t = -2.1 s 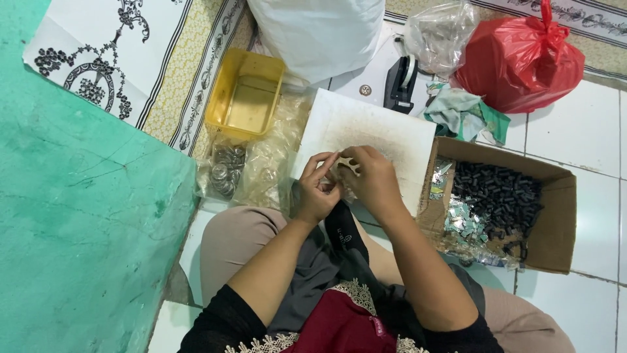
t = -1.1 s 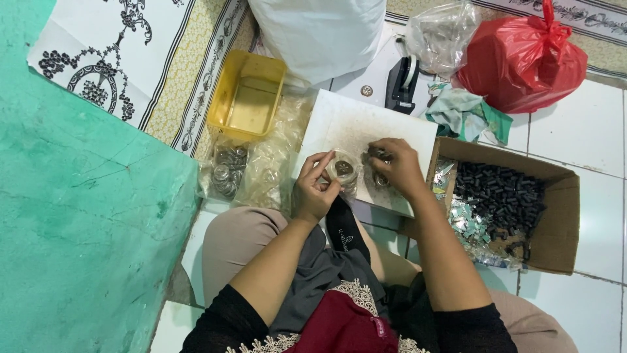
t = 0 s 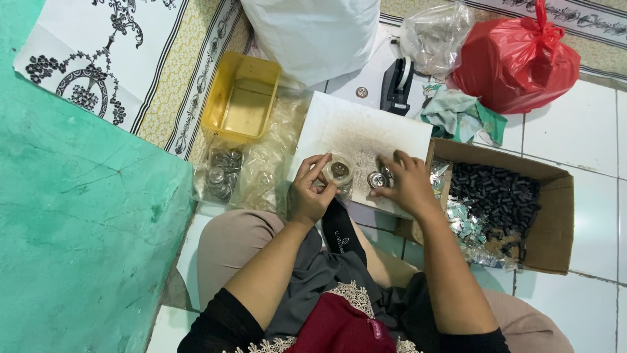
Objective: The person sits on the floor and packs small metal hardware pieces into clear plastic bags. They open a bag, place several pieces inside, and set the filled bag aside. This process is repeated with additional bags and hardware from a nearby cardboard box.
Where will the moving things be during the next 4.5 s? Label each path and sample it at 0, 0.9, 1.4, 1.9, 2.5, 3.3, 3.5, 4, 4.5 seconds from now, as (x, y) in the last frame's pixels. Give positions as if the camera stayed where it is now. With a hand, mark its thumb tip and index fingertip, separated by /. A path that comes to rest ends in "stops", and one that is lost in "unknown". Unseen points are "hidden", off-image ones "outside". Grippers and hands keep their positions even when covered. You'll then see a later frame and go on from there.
clear plastic bag of metal discs: (338, 174) (339, 175) (338, 179) (336, 182) (343, 186) (369, 181) (374, 186) (389, 186) (386, 182)
bunch of round metal discs: (380, 176) (380, 174) (355, 169) (344, 168) hidden hidden hidden hidden hidden
left hand: (331, 182)/(326, 152) (331, 181)/(328, 153) (337, 185)/(333, 156) (336, 185)/(334, 155) (337, 182)/(338, 154) (358, 165)/(354, 167) (360, 178)/(357, 174) (376, 188)/(374, 182) (383, 163)/(378, 152)
right hand: (372, 195)/(379, 158) (374, 187)/(378, 174) (354, 178)/(356, 161) (348, 174)/(342, 152) (353, 171)/(344, 158) (388, 167)/(388, 169) (408, 168)/(406, 172) (411, 167)/(416, 171) (430, 163)/(432, 163)

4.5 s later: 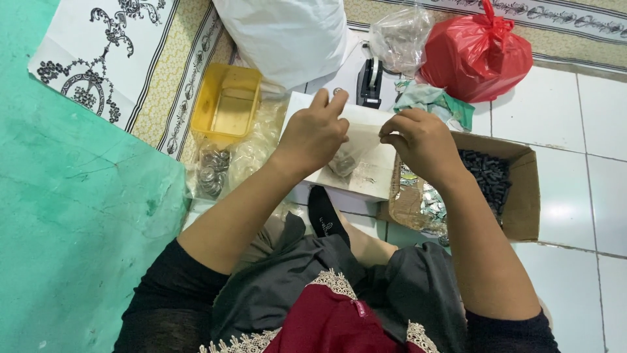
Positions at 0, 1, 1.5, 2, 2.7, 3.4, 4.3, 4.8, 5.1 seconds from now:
clear plastic bag of metal discs: (347, 156) (342, 159) (339, 158) (339, 154) (340, 155) (338, 161) stops
left hand: (342, 139)/(336, 128) (345, 172)/(337, 163) (344, 132)/(336, 123) (332, 121)/(339, 116) (340, 124)/(338, 104) (335, 135)/(340, 138) (334, 142)/(334, 131) stops
right hand: (384, 136)/(384, 135) (363, 125)/(362, 118) (362, 116)/(364, 112) (359, 130)/(356, 119) (349, 133)/(360, 120) (364, 138)/(357, 134) (342, 157)/(347, 140) (386, 97)/(393, 82) (375, 95)/(395, 77)

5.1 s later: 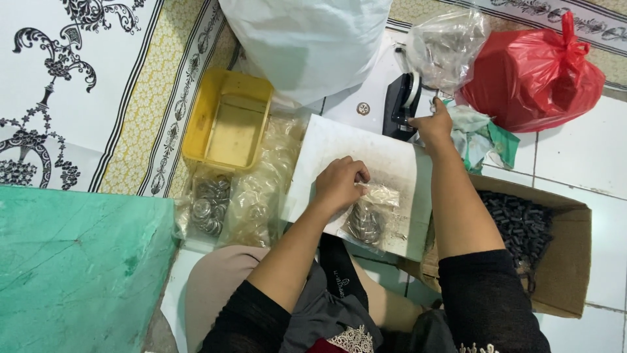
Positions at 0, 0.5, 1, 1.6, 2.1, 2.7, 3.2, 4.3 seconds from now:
clear plastic bag of metal discs: (368, 216) (369, 216) (369, 215) (370, 216) (370, 217) (368, 216) (367, 216) (386, 210)
left hand: (366, 192)/(365, 183) (365, 192)/(364, 182) (365, 192)/(365, 181) (366, 192)/(365, 182) (366, 191)/(365, 179) (367, 190)/(366, 179) (367, 191)/(365, 180) (388, 196)/(390, 189)
right hand: (412, 120)/(437, 100) (412, 122)/(439, 104) (407, 138)/(430, 120) (413, 141)/(435, 121) (385, 189)/(409, 157) (376, 202)/(395, 169) (379, 200)/(408, 153) (366, 222)/(393, 202)

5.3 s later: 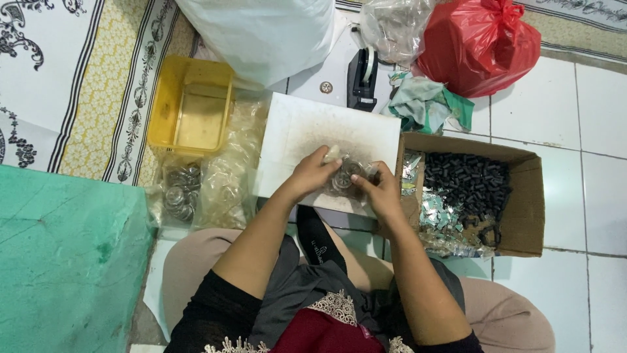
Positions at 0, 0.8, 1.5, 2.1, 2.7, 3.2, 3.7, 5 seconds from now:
clear plastic bag of metal discs: (348, 178) (306, 181) (181, 195) (170, 193) (167, 194) (171, 184) (177, 180) (177, 180)
left hand: (344, 161)/(336, 162) (291, 182)/(283, 174) (157, 190)/(163, 190) (134, 198)/(138, 199) (154, 199)/(140, 193) (177, 202)/(166, 191) (302, 200)/(309, 186) (413, 205)/(407, 205)
right hand: (352, 182)/(361, 174) (305, 192)/(317, 172) (181, 196)/(186, 166) (164, 180)/(151, 162) (172, 200)/(162, 182) (224, 194)/(214, 183) (434, 196)/(434, 188) (421, 220)/(418, 218)

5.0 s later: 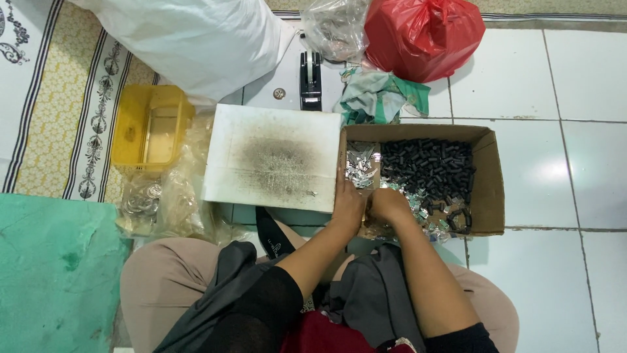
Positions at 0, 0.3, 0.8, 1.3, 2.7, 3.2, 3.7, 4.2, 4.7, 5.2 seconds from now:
bunch of flat silver metal plates: hidden hidden hidden hidden (365, 190) (361, 191) (355, 195) (278, 175) (274, 169) (279, 174)
left hand: (356, 198)/(353, 199) (354, 209)/(350, 200) (359, 213)/(352, 201) (356, 204)/(351, 199) (364, 187)/(359, 185) (359, 188)/(356, 182) (351, 187)/(332, 160) (285, 184)/(261, 155) (260, 168)/(254, 145) (282, 173)/(282, 161)
right hand: (373, 212)/(372, 211) (366, 231)/(367, 225) (365, 196)/(366, 181) (361, 199)/(359, 184) (368, 188)/(370, 179) (364, 184)/(369, 174) (359, 186)/(367, 171) (287, 171)/(298, 154) (289, 166)/(292, 152) (349, 164)/(351, 152)

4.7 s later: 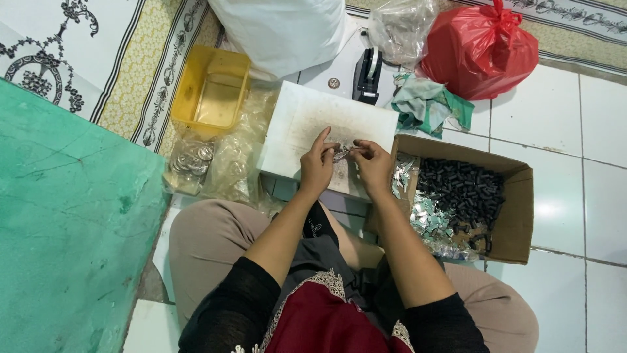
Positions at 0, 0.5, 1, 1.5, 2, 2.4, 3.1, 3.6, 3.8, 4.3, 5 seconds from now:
bunch of flat silver metal plates: hidden hidden hidden hidden hidden hidden (415, 180) (397, 182) (387, 178) (350, 159) (348, 157)
left hand: (329, 150)/(329, 126) (350, 158)/(354, 146) (403, 189)/(401, 185) (403, 183)/(400, 180) (401, 191)/(397, 195) (401, 189)/(399, 194) (407, 185)/(404, 171) (378, 182)/(378, 160) (374, 175)/(366, 155) (332, 159)/(331, 140) (334, 155)/(334, 133)
right hand: (351, 153)/(356, 141) (406, 162)/(410, 152) (406, 183)/(408, 173) (400, 184)/(400, 174) (396, 191)/(397, 182) (403, 198)/(403, 183) (419, 187)/(426, 175) (407, 183)/(412, 172) (401, 179)/(403, 166) (364, 167)/(368, 148) (367, 163)/(367, 141)

